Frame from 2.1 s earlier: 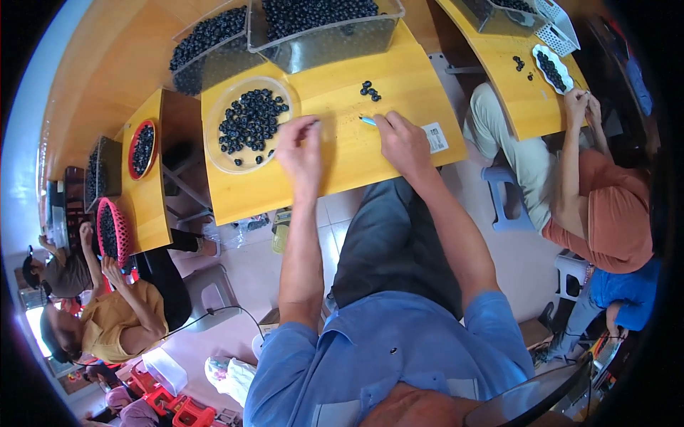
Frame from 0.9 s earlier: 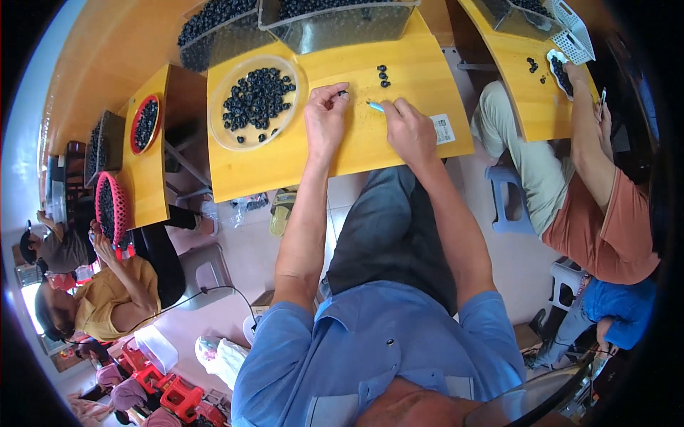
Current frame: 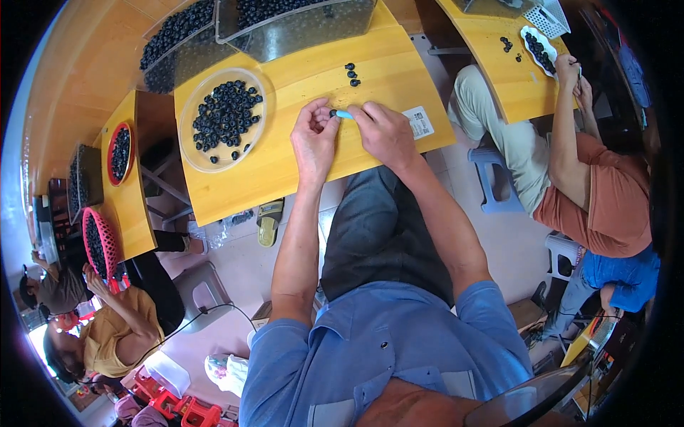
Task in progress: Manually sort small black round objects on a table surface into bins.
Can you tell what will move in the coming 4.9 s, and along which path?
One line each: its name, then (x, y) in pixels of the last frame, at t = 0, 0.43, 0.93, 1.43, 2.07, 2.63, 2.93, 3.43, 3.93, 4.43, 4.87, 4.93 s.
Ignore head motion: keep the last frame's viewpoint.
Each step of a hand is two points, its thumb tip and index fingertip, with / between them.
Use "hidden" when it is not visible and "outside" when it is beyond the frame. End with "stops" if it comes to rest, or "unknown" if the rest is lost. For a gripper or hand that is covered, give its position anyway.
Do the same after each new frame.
small black bead: (349, 66) (349, 66) (349, 66) (349, 66) (349, 66) (343, 68) (324, 85) (333, 108) (334, 108) (317, 105) hidden hidden
left hand: (337, 118)/(326, 101) (336, 117)/(322, 104) (334, 116)/(323, 105) (332, 117)/(322, 106) (324, 75)/(325, 63) (337, 73)/(338, 67) (327, 91)/(322, 83) (334, 112)/(326, 99) (336, 112)/(324, 97) (317, 111)/(312, 103) (292, 80)/(294, 66) (312, 75)/(318, 62)

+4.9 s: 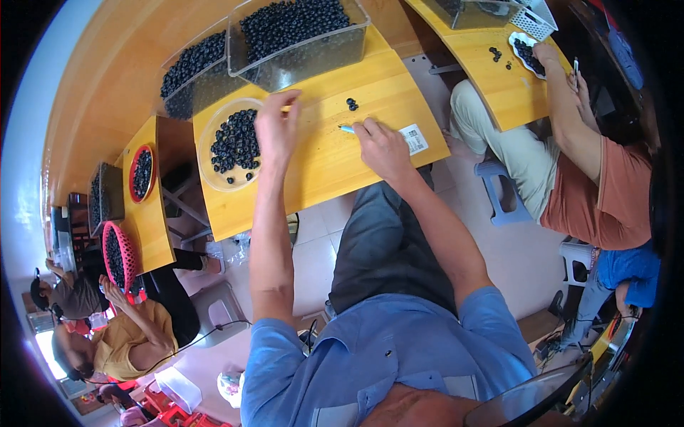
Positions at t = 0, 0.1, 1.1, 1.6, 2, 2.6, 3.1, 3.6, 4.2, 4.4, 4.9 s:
small black bead: (351, 101) (351, 101) (313, 122) (321, 130) (325, 130) (331, 132) (331, 133) (316, 131) hidden hidden hidden
small black bead: (354, 107) (354, 107) (354, 107) (354, 107) (354, 107) (354, 107) (354, 107) (354, 107) (355, 104) (352, 108) (343, 119)
left hand: (297, 108)/(297, 95) (315, 102)/(319, 90) (313, 122)/(312, 114) (320, 131)/(315, 125) (326, 134)/(321, 128) (334, 136)/(324, 125) (335, 138)/(325, 127) (313, 136)/(307, 129) (346, 104)/(344, 92) (357, 112)/(355, 105) (324, 120)/(319, 114)

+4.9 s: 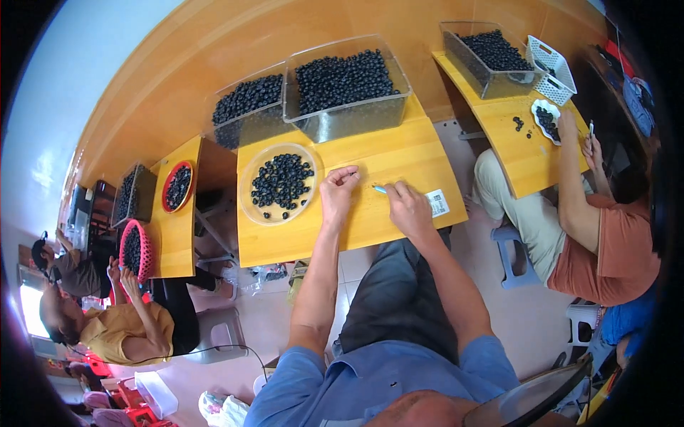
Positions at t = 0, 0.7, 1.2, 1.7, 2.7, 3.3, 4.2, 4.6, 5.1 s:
light blue pen-shaped tool: (381, 189) (380, 189) (375, 193) (378, 188) (387, 182) (387, 177) (377, 194) (379, 195) (358, 209)
small black bead: (376, 177) (364, 189) (366, 189) (366, 189) hidden hidden hidden hidden hidden
left hand: (358, 175)/(354, 169) (367, 193)/(364, 184) (368, 193)/(360, 180) (369, 193)/(361, 180) (312, 185)/(314, 195) (316, 210)/(321, 208) (333, 116)/(341, 100) (327, 86)/(327, 72) (370, 220)/(371, 215)
right hand: (393, 197)/(390, 189) (393, 197)/(389, 186) (389, 198)/(385, 189) (391, 198)/(386, 187) (398, 188)/(395, 182) (396, 181)/(394, 176) (393, 201)/(390, 192) (393, 203)/(390, 192) (357, 214)/(353, 204)

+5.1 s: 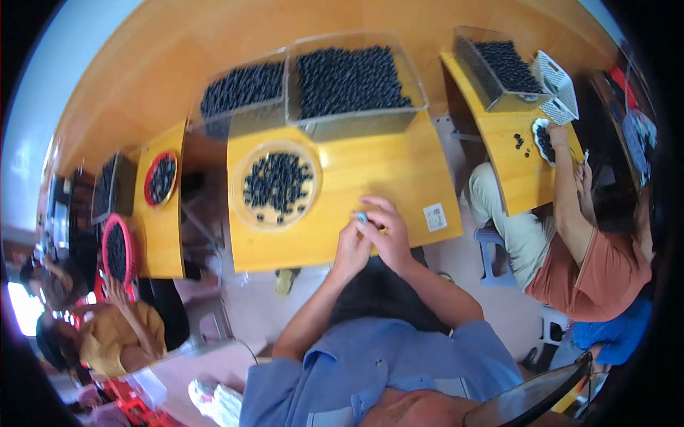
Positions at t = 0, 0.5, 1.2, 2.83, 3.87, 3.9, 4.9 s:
light blue pen-shaped tool: (362, 218) (251, 252) (244, 244) (267, 237) stops
left hand: (373, 227)/(373, 222) (247, 241)/(263, 246) (240, 234)/(252, 236) (262, 228)/(274, 233) stops
right hand: (362, 225)/(358, 214) (376, 224)/(359, 202) (393, 329)/(349, 330) (354, 118)/(338, 96) (339, 115)/(338, 115) (341, 114)/(340, 113) (348, 131)/(341, 120)

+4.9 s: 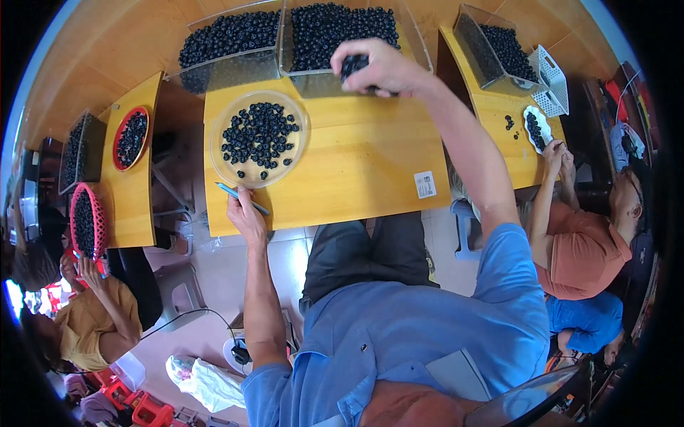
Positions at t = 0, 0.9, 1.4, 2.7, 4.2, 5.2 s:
handful of black beads: (356, 67) (339, 107) (334, 112) (345, 114) stops
handful of black beads: hidden hidden hidden hidden (356, 46) (390, 112)
left hand: (239, 186)/(250, 191) (238, 188)/(240, 186) (243, 188)/(244, 183) (247, 192)/(243, 183) (242, 185)/(237, 177) (240, 185)/(236, 177)
right hand: (346, 88)/(339, 76) (336, 119)/(331, 112) (336, 130)/(329, 115) (332, 85)/(317, 57) (339, 42)/(337, 37) (375, 112)/(381, 107)

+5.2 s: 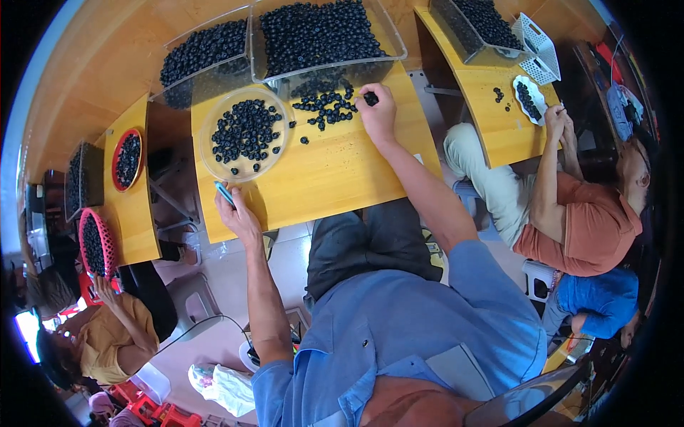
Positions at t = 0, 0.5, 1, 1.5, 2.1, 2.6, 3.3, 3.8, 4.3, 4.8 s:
handful of black beads: (371, 98) (346, 111) (349, 121) (349, 121) (349, 121) (349, 121) hidden hidden hidden hidden
handful of black beads: hidden hidden hidden hidden hidden (332, 30) (319, 108) (327, 116) hidden hidden
right hand: (355, 100)/(361, 95) (343, 110)/(339, 99) (391, 118)/(391, 100) (338, 54)/(334, 29) (332, 70)/(314, 57) (320, 40)/(315, 32) (323, 119)/(313, 114) (326, 134)/(314, 115) (361, 206)/(356, 198) (363, 119)/(379, 92)

